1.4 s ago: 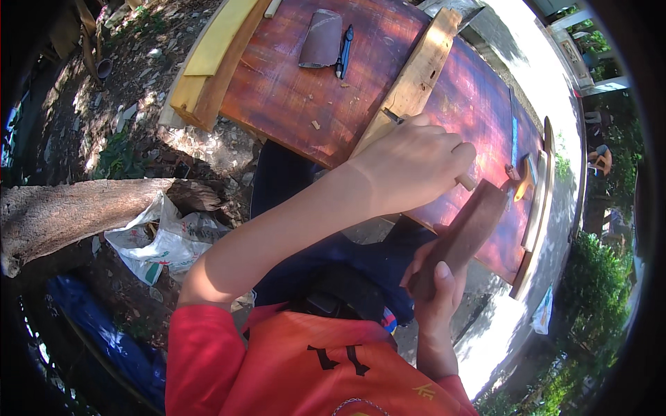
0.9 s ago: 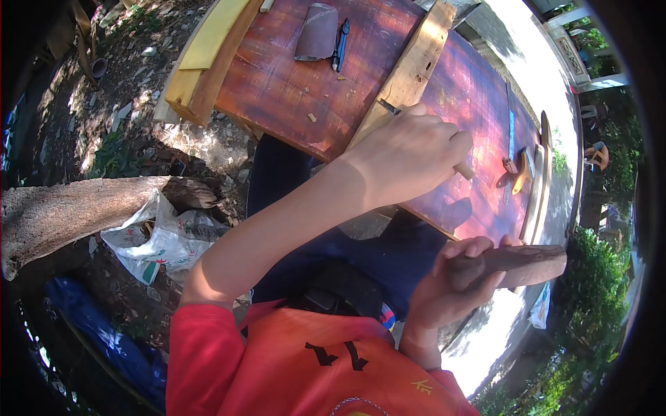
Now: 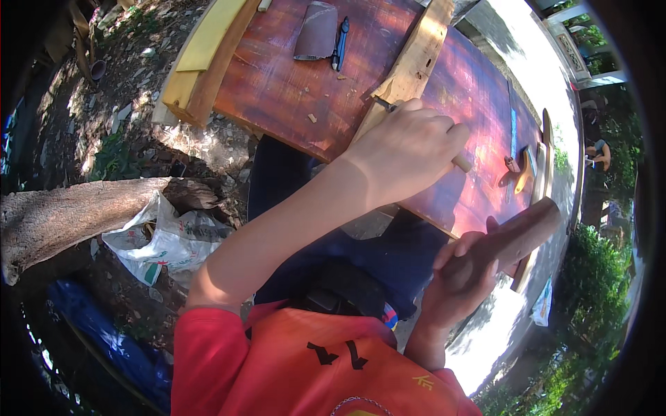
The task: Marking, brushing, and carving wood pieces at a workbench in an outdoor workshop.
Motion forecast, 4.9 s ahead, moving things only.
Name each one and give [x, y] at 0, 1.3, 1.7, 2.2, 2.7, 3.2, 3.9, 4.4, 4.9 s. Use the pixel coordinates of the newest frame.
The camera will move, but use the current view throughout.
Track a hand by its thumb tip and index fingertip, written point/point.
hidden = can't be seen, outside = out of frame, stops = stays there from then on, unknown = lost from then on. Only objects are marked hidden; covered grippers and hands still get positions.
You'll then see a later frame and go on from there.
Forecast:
wood-handled chisel: [421, 132] [414, 124] [418, 118] [434, 126] [446, 119] [445, 112] [442, 108] [424, 113] [418, 116]
dark wooden mallet: [505, 244] [479, 224] [480, 226] [482, 228] [497, 226] [524, 217] [553, 257] [532, 233] [517, 217]
left hand: [445, 161]/[448, 146] [443, 151]/[445, 137] [453, 143]/[451, 132] [463, 157]/[462, 144] [474, 146]/[469, 137] [477, 137]/[469, 127] [471, 133]/[470, 123] [445, 141]/[443, 134] [447, 146]/[436, 140]
right hand: [501, 259]/[492, 215] [469, 250]/[460, 208] [478, 250]/[463, 207] [478, 251]/[466, 208] [494, 250]/[482, 203] [517, 244]/[516, 189] [550, 277]/[549, 215] [511, 258]/[515, 203] [500, 241]/[502, 193]

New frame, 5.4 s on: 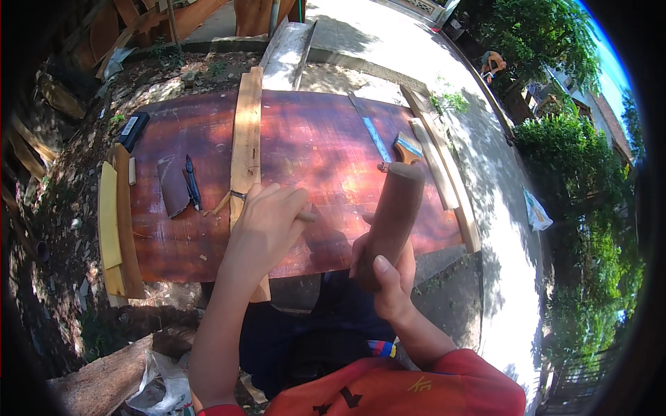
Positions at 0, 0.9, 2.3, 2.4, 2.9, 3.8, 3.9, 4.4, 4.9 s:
wood-handled chisel: [273, 205] [280, 205] [289, 177] [289, 178] [291, 177] [280, 178] [284, 177] [284, 180] [270, 179]
dark wooden mallet: [392, 224] [386, 232] [469, 234] [453, 239] [377, 218] [339, 220] [373, 213] [382, 207] [376, 214]
left hand: [306, 217]/[300, 214] [312, 213]/[307, 210] [318, 181]/[305, 179] [319, 181]/[305, 179] [323, 180]/[306, 176] [314, 179]/[301, 175] [315, 180]/[304, 175] [319, 187]/[309, 184] [293, 179]/[289, 178]
right hand: [381, 259]/[373, 213] [377, 262]/[372, 221] [446, 256]/[441, 185] [426, 255]/[427, 185] [383, 251]/[397, 182] [356, 239]/[359, 198] [384, 234]/[370, 191] [395, 223]/[374, 186] [383, 244]/[372, 191]

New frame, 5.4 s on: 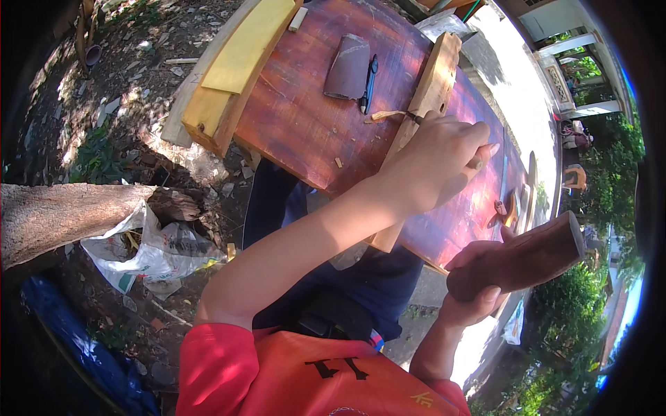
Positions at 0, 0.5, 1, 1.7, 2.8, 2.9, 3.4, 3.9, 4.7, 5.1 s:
wood-handled chisel: [444, 139] [440, 142] [464, 183] [431, 234] [431, 234] [431, 234] hidden hidden hidden hidden
dark wooden mallet: [518, 260] [510, 232] [487, 197] [478, 210] stops
long notched wooden plank: [421, 109] [421, 109] [421, 109] [417, 129] [445, 121] [446, 120] [449, 132] stops
orange-handled paintbrush: [511, 208] [511, 208] [511, 208] [513, 208] [480, 129] [478, 129] [434, 113] [422, 121] [378, 145] [347, 222]
curled brown sandpaper: [348, 68] [348, 68] [348, 68] [348, 68] [348, 68] [348, 68] [348, 68] [324, 54] [340, 52] [326, 48]
black and blue pens: [369, 84] [369, 84] [369, 84] [369, 84] [369, 84] [369, 84] [369, 84] [341, 61] [357, 56] [343, 62]
left hand: [474, 157]/[477, 148] [478, 159]/[475, 152] [491, 240]/[481, 216] [414, 227]/[422, 205] [416, 258]/[418, 228] [414, 258]/[415, 226] [361, 142]/[356, 97] [337, 73]/[330, 38] [347, 70]/[354, 41] [339, 101]/[344, 87]
right hand: [498, 284]/[486, 233] [510, 251]/[496, 214] [475, 227]/[490, 216] [499, 235]/[510, 211] [483, 194]/[506, 155] [478, 189]/[499, 150] [429, 156]/[437, 125] [417, 166]/[422, 136] [385, 208]/[375, 181] [400, 259]/[389, 231]

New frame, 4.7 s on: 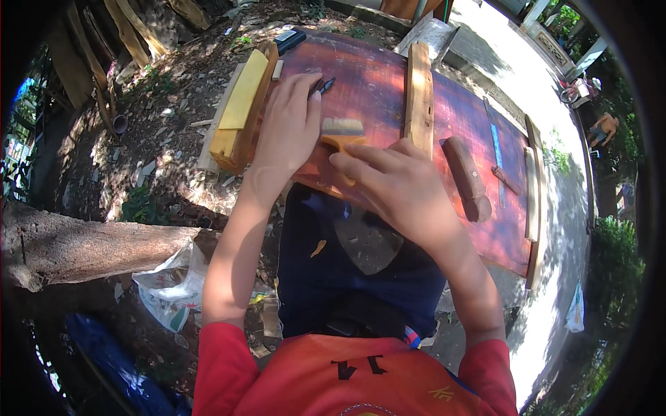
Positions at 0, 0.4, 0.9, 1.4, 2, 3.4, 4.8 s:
orange-handled paintbrush: [343, 141] [326, 202] [346, 141] [368, 125] [332, 106] [350, 202] [375, 214]
left hand: [315, 98]/[315, 77] [311, 120]/[317, 111] [309, 131]/[314, 119] [343, 157]/[331, 127] [323, 178]/[290, 135] [262, 204]/[247, 160] [319, 169]/[320, 144]
right hand: [361, 186]/[344, 166] [371, 215]/[350, 192] [383, 162]/[373, 130] [403, 120]/[399, 104] [389, 142]/[371, 113] [360, 190]/[361, 170] [358, 222]/[352, 199]

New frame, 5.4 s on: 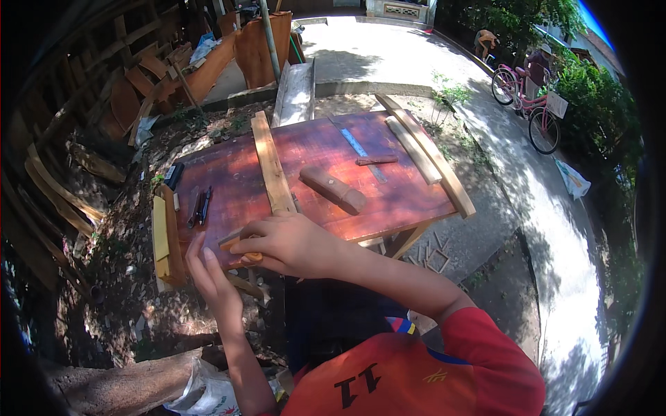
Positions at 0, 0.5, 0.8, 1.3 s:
orange-handled paintbrush: [239, 248] [237, 234] [234, 237] [231, 227]
left hand: [206, 253]/[206, 236] [210, 249]/[210, 234] [207, 248]/[209, 233] [195, 262]/[193, 239]
right hand: [255, 266]/[241, 250] [260, 257]/[241, 242] [256, 258]/[235, 239] [232, 252]/[227, 238]

